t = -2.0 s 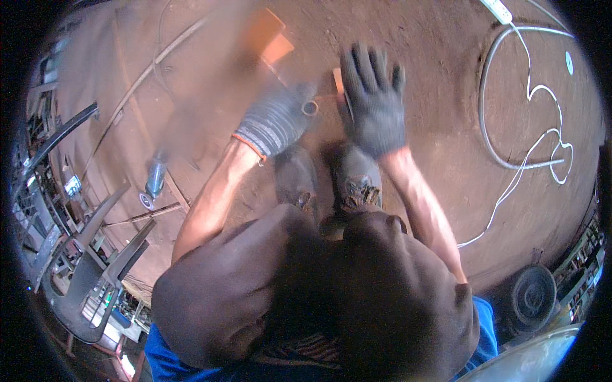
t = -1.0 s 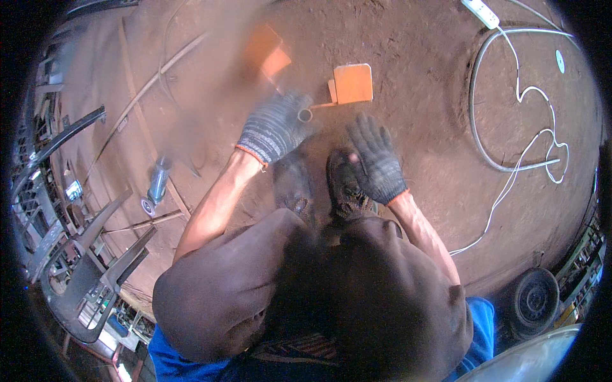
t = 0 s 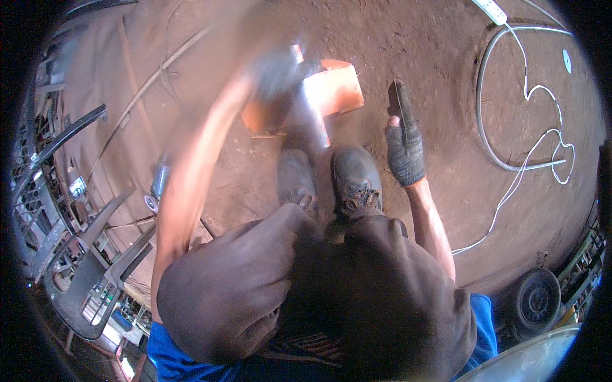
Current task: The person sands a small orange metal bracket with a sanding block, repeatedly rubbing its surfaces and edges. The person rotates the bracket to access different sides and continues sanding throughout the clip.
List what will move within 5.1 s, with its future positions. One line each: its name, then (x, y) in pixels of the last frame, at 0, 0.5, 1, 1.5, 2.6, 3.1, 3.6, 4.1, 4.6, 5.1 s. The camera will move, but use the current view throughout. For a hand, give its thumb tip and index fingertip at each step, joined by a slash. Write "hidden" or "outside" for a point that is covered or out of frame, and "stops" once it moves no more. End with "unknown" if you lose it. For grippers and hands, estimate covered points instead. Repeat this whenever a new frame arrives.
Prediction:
orange metal bracket: (304, 97) (304, 87) (270, 51) (274, 51) (280, 47) (280, 49) (276, 50) (283, 49) (284, 46) (295, 44)
dark sanding block: (394, 99) (400, 113) (383, 88) hidden hidden hidden hidden hidden hidden hidden
left hand: (315, 75)/(291, 72) (294, 99)/(286, 64) (264, 68)/(261, 64) (275, 53)/(266, 68) (275, 59)/(269, 62) (274, 64)/(270, 62) (271, 56)/(267, 62) (276, 60)/(272, 62) (279, 64)/(274, 63) (274, 85)/(267, 79)
right hand: (392, 118)/(399, 90) (398, 128)/(406, 103) (373, 114)/(382, 75) (327, 94)/(312, 50) (336, 80)/(307, 40) (346, 85)/(323, 42) (348, 82)/(333, 44) (349, 73)/(323, 30) (334, 79)/(305, 40) (355, 122)/(320, 73)

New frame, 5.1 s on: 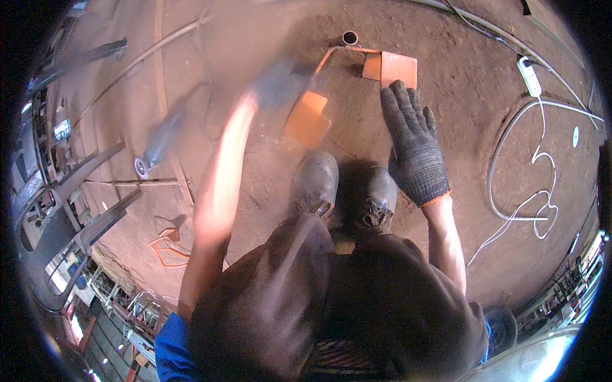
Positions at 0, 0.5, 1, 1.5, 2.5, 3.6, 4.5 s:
orange metal bracket: (349, 48) (339, 45) (329, 44) (335, 46) (319, 42) (323, 78) (311, 79)
left hand: (317, 82)/(304, 73) (362, 54)/(325, 45) (323, 58)/(310, 56) (341, 43)/(334, 25) (297, 43)/(296, 32) (352, 50)/(347, 35) (254, 78)/(247, 66)
right hand: (396, 146)/(383, 90) (394, 142)/(379, 90) (394, 142)/(378, 89) (388, 140)/(376, 90) (382, 138)/(372, 91) (407, 176)/(394, 138) (343, 145)/(328, 118)

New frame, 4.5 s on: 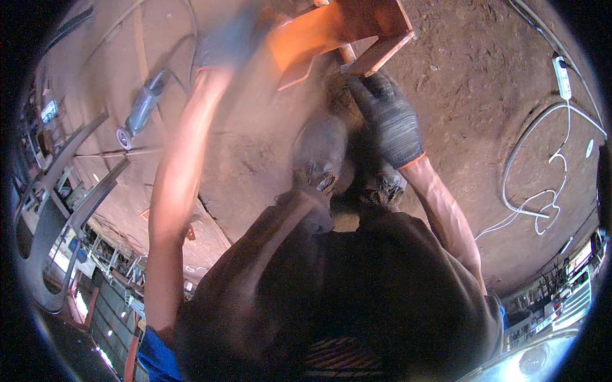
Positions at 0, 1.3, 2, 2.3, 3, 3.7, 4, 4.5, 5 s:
orange metal bracket: (330, 29) (316, 44) (329, 43) (319, 38) (313, 41) (325, 36) (328, 35) (330, 32) (337, 28)
left hand: (261, 24)/(253, 11) (264, 20)/(252, 9) (267, 25)/(257, 15) (264, 22)/(254, 13) (260, 22)/(253, 11) (264, 20)/(260, 13) (265, 22)/(258, 15) (261, 23)/(253, 17) (278, 4)/outside
right hand: (363, 109)/(349, 76) (361, 92)/(346, 54) (366, 104)/(356, 73) (359, 94)/(348, 61) (352, 92)/(343, 61) (378, 129)/(365, 86) (378, 108)/(361, 64) (360, 100)/(346, 57) (399, 144)/(382, 107)

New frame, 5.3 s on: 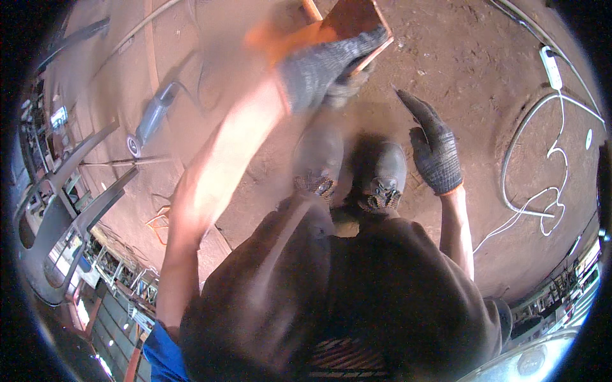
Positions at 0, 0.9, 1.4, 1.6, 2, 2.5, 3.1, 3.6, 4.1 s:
orange metal bracket: (316, 34) (336, 73) (333, 66) (299, 57) (289, 44) (289, 42) (291, 45) (287, 39) (290, 36)
dark sanding block: (404, 100) (404, 82) (404, 72) (435, 79) hidden hidden hidden hidden hidden
left hand: (372, 45)/(370, 82) (311, 134)/(297, 100) (288, 99)/(283, 82) (278, 98)/(270, 58) (280, 73)/(278, 49) (280, 62)/(281, 28) (277, 64)/(278, 31) (277, 50)/(274, 21) (296, 54)/(283, 26)
right hand: (420, 134)/(405, 93) (385, 85)/(368, 56) (430, 105)/(403, 66) (455, 118)/(432, 71) (385, 138)/(364, 96) (351, 107)/(334, 71) (343, 108)/(328, 71) (335, 95)/(321, 64) (336, 99)/(325, 65)

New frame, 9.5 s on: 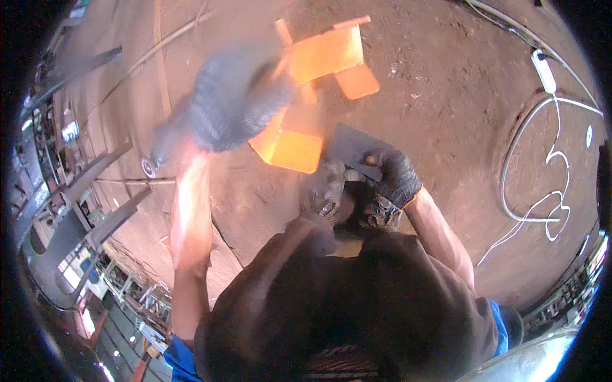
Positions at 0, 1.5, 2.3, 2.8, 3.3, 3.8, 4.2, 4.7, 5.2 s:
orange metal bracket: (295, 69) (331, 66) (322, 90) stops
dark sanding block: (352, 150) (444, 125) (367, 126) (409, 108) (397, 105) (384, 115) (391, 109) (373, 120) (374, 117)
left hand: (279, 82)/(273, 62) (312, 84)/(318, 65) (319, 129)/(319, 105) (317, 126)/(319, 101) (318, 131)/(318, 108) stops
right hand: (368, 160)/(364, 153) (430, 143)/(441, 112) (384, 144)/(366, 120) (417, 133)/(402, 101) (387, 128)/(388, 100) (381, 128)/(381, 105) (383, 125)/(382, 101) (384, 123)/(383, 98) (378, 132)/(377, 103)

